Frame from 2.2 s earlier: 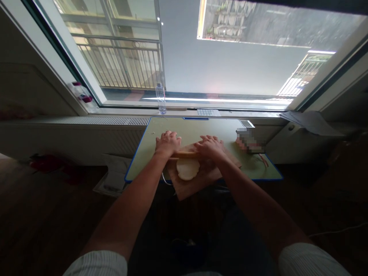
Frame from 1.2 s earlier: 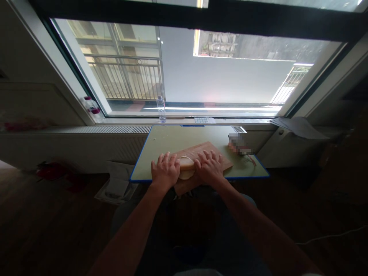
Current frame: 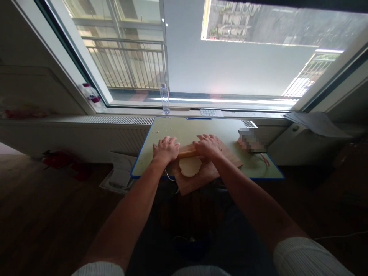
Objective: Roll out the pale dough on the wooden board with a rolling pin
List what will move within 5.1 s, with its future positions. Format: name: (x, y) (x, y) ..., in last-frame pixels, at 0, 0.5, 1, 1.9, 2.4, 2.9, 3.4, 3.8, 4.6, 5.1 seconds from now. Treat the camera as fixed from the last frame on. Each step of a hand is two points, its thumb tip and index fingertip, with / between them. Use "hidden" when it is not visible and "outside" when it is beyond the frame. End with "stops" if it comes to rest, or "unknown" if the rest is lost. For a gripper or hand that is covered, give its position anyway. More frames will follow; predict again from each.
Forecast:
wooden rolling pin: (187, 154) (191, 163) (189, 156) (190, 159) (191, 160) (191, 155) (191, 157) (192, 166) (190, 152) (191, 157)
left hand: (178, 144)/(176, 140) (181, 155)/(180, 150) (184, 146)/(183, 139) (184, 150)/(183, 144) (184, 149)/(184, 144) (187, 142)/(185, 137) (187, 147)/(184, 141) (184, 159)/(183, 150) (186, 139)/(183, 135) (186, 147)/(183, 142)
right hand: (196, 141)/(197, 138) (201, 156)/(201, 151) (201, 149)/(200, 142) (202, 154)/(201, 149) (201, 154)/(203, 149) (202, 147)/(202, 141) (203, 151)/(204, 146) (202, 163)/(206, 153) (200, 143)/(200, 138) (199, 150)/(202, 146)

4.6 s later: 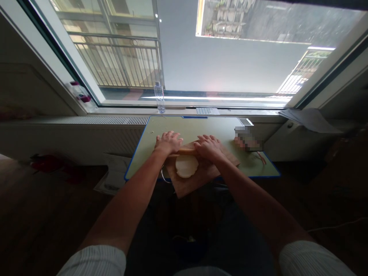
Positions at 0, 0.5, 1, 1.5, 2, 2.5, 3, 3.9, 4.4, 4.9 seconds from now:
wooden rolling pin: (186, 152) (187, 157) (189, 166) (186, 159) (188, 166) (191, 161) (183, 142) (197, 139) (194, 142) (193, 142)
pale round dough: (186, 166) (186, 166) (186, 166) (186, 166) (186, 166) (185, 159) (182, 148) (196, 143) stops
wooden cutting board: (199, 166) (199, 166) (199, 166) (199, 166) (199, 166) (199, 158) (195, 145) (198, 144) stops
left hand: (182, 139)/(179, 135) (182, 147)/(179, 142) (181, 165)/(178, 152) (181, 151)/(179, 145) (180, 165)/(178, 153) (183, 183)/(184, 158) (175, 139)/(174, 134) (195, 139)/(195, 133) (184, 138)/(185, 134) (183, 136)/(183, 133)
right hand: (197, 142)/(197, 138) (196, 150)/(199, 146) (197, 169)/(202, 156) (194, 156)/(201, 147) (195, 175)/(199, 160) (199, 164)/(199, 157) (196, 146)/(193, 143) (207, 143)/(206, 140) (202, 134)/(202, 132) (204, 135)/(203, 130)

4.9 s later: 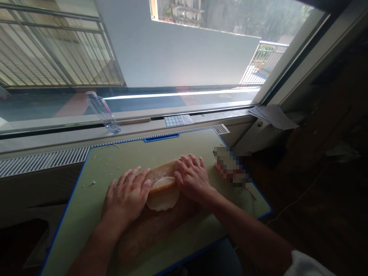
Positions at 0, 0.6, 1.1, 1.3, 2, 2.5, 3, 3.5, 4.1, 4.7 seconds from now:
wooden rolling pin: (163, 186) (164, 189) (163, 180) (165, 184) (165, 184) (161, 178) (164, 187) (167, 190) (166, 188) (162, 184)
left hand: (147, 181)/(147, 170) (146, 179)/(147, 169) (147, 171)/(147, 161) (147, 176)/(147, 166) (146, 180)/(146, 167) (145, 170)/(145, 159) (148, 180)/(149, 170) (170, 201)/(160, 177) (153, 186)/(150, 173) (144, 176)/(144, 165)
right hand: (176, 172)/(174, 162) (179, 172)/(177, 161) (172, 164)/(174, 152) (175, 167)/(174, 156) (177, 167)/(174, 156) (171, 161)/(171, 150) (175, 171)/(174, 160) (183, 190)/(177, 183) (184, 186)/(178, 181) (171, 168)/(172, 161)

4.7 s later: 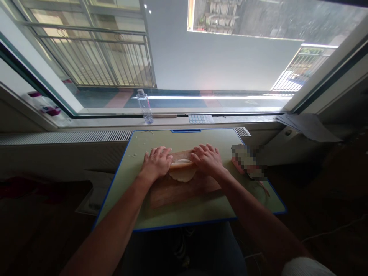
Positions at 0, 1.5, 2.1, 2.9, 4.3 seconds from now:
left hand: (170, 156)/(170, 149) (171, 156)/(171, 151) (169, 146)/(168, 146) (168, 142)/(167, 143) (170, 157)/(170, 152)
right hand: (192, 154)/(193, 149) (195, 155)/(195, 149) (192, 147)/(194, 142) (191, 144)/(194, 139) (197, 157)/(196, 150)

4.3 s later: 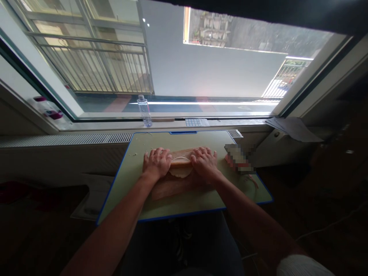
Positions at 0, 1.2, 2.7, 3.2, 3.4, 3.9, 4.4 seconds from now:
left hand: (170, 156)/(169, 151) (169, 147)/(169, 145) (170, 150)/(170, 147) (171, 154)/(171, 150) (171, 159)/(171, 154) (170, 154)/(170, 150) (169, 146)/(168, 143)
right hand: (193, 155)/(193, 150) (189, 146)/(192, 141) (188, 148)/(189, 142) (190, 154)/(191, 147) (192, 159)/(192, 153) (190, 152)/(191, 147) (187, 145)/(190, 140)

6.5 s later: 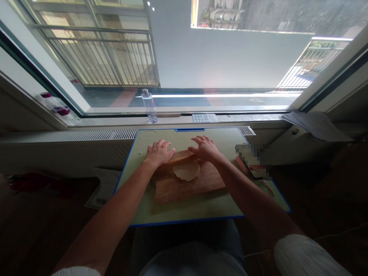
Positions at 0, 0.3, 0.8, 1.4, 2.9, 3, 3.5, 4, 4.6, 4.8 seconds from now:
wooden rolling pin: (182, 159) (183, 161) (182, 162) (184, 168) (185, 180) (185, 180) (185, 172) (184, 163) (186, 167) (187, 172)
left hand: (173, 149)/(171, 145) (172, 147)/(169, 145) (173, 148)/(169, 147) (173, 153)/(171, 148) (172, 173)/(173, 161) (172, 172)/(173, 160) (174, 159)/(174, 152) (174, 149)/(173, 144) (175, 158)/(176, 151) (175, 164)/(176, 156)
right hand: (190, 148)/(192, 139) (194, 152)/(194, 141) (189, 149)/(192, 141) (194, 154)/(196, 144) (198, 178)/(202, 164) (199, 177)/(202, 164) (196, 162)/(197, 152) (193, 148)/(196, 141) (197, 156)/(198, 148) (199, 162)/(199, 153)

